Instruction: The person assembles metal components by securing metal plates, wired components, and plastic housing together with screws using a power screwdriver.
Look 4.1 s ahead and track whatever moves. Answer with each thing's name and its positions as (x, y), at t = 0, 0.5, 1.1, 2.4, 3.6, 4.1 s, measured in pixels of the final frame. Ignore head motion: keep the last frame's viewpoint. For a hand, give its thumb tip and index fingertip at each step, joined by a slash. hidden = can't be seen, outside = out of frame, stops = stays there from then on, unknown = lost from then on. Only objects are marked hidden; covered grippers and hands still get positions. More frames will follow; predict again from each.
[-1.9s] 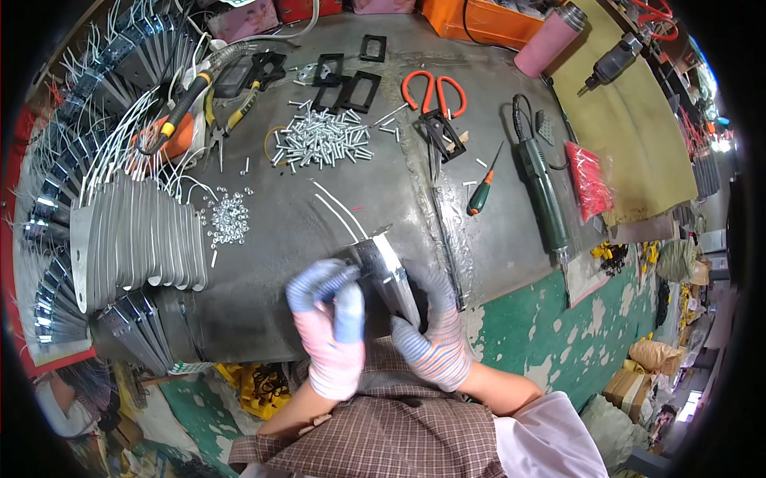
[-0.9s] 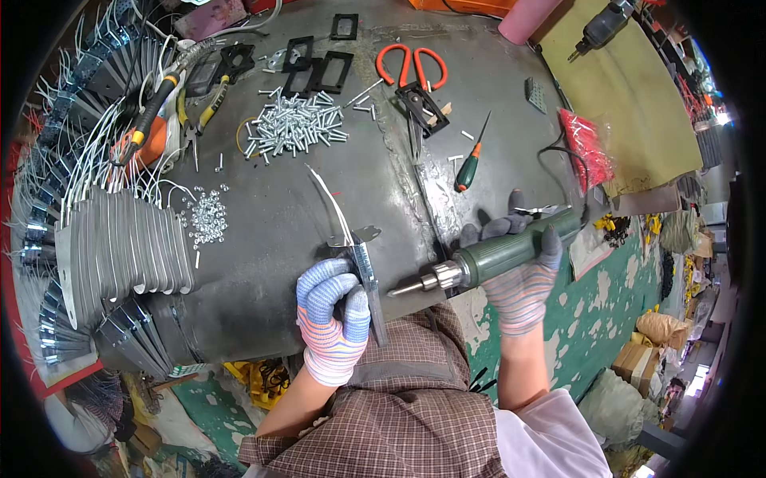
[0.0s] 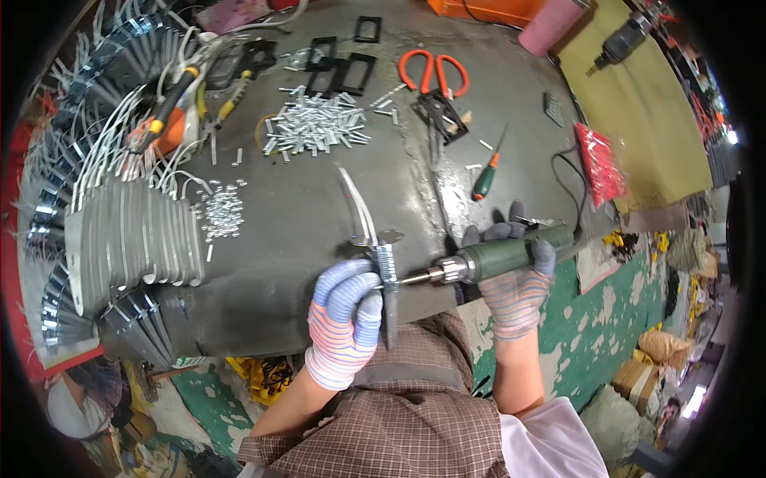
metal plate assembly with white wires: (388, 284) (391, 280) (391, 280) (380, 286) (375, 286) (390, 262)
left hand: (379, 297)/(371, 279) (245, 197)/(237, 173) (263, 229)/(256, 220) (370, 295)/(358, 286) (378, 340)/(359, 309) (306, 264)/(300, 242)
right hand: (544, 242)/(520, 205) (548, 240)/(519, 202) (549, 245)/(520, 203) (546, 252)/(537, 215) (567, 251)/(545, 199) (558, 247)/(532, 205)

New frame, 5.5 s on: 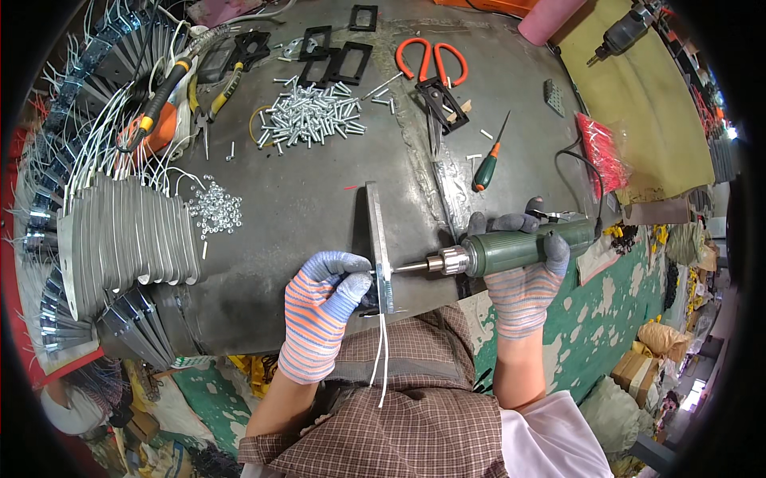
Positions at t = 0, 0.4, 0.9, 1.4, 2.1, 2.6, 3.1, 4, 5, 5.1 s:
metal plate assembly with white wires: (379, 257) (373, 255) (393, 260) (326, 249) (124, 343) (123, 337) (123, 337) hidden hidden hidden
green power screwdriver: (512, 249) (509, 248) (562, 209) (547, 144) (563, 156) stops
black plastic housing frames: (442, 104) (442, 104) (442, 104) (442, 104) (442, 104) (442, 104) (445, 101) (349, 9) (331, 56) (340, 35)
black plastic housing frames: (334, 61) (334, 61) (334, 61) (334, 61) (334, 61) (334, 61) (334, 61) (334, 61) (336, 67) (341, 41)
left hand: (365, 281)/(362, 268) (366, 280)/(356, 270) (365, 264)/(382, 232) (348, 291)/(312, 270) (150, 342)/(119, 351) (161, 376)/(129, 376) outside outside (311, 317)/(318, 306) (305, 302)/(308, 286)
right hand: (558, 242)/(544, 202) (556, 240)/(542, 197) (601, 184)/(570, 164) (549, 172)/(560, 140) (395, 268)/(387, 250) (382, 273)/(378, 252) (444, 116)/(445, 92) (349, 36)/outside (360, 66)/(315, 37) (353, 62)/(324, 14)

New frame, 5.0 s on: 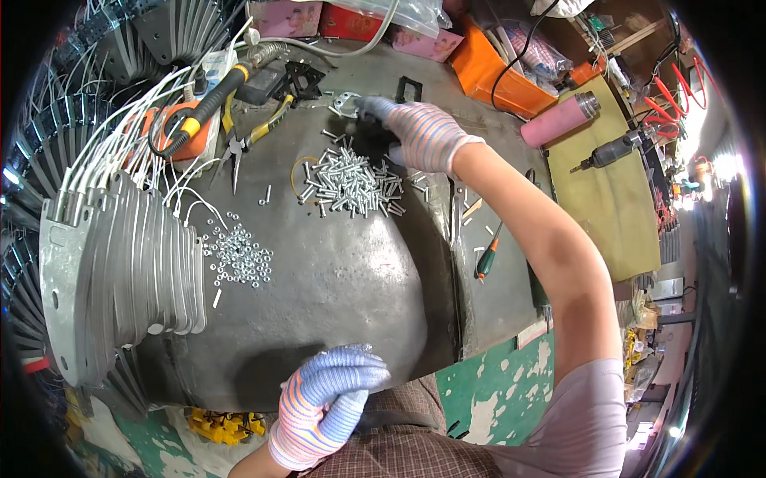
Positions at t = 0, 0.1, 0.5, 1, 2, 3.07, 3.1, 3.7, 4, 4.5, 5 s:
black plastic housing frames: (373, 125) (397, 112) (350, 262) (280, 308) (297, 314) (320, 310) (316, 308) stops
black plastic housing frames: (373, 137) (395, 117) hidden hidden hidden hidden hidden hidden hidden hidden hidden
orange-handled scissors: (454, 172) (454, 172) (454, 172) (454, 172) (454, 172) (454, 172) (454, 172) (454, 172) (454, 172) (459, 173) (480, 157)
small tan scrap: (473, 209) (473, 209) (473, 209) (473, 209) (473, 209) hidden hidden (472, 197) (535, 375) hidden hidden
left hand: (364, 386)/(377, 376) (351, 371)/(359, 358) (340, 281)/(341, 231) (304, 314)/(303, 251) (273, 278)/(312, 251) (305, 277)/(337, 260) (301, 274)/(333, 258) (315, 283)/(325, 279) (313, 292)/(325, 261) (298, 272)/(329, 258) (301, 280)/(331, 267)
right hand: (398, 145)/(365, 100) (404, 145)/(388, 84) (385, 292)/(340, 210) (315, 102)/(296, 78) (415, 111)/(406, 96) (476, 212)/(469, 192) (477, 212)/(469, 192) (479, 217)/(473, 196) (539, 351)/(532, 337) (437, 207)/(446, 203) (481, 177)/(468, 183)

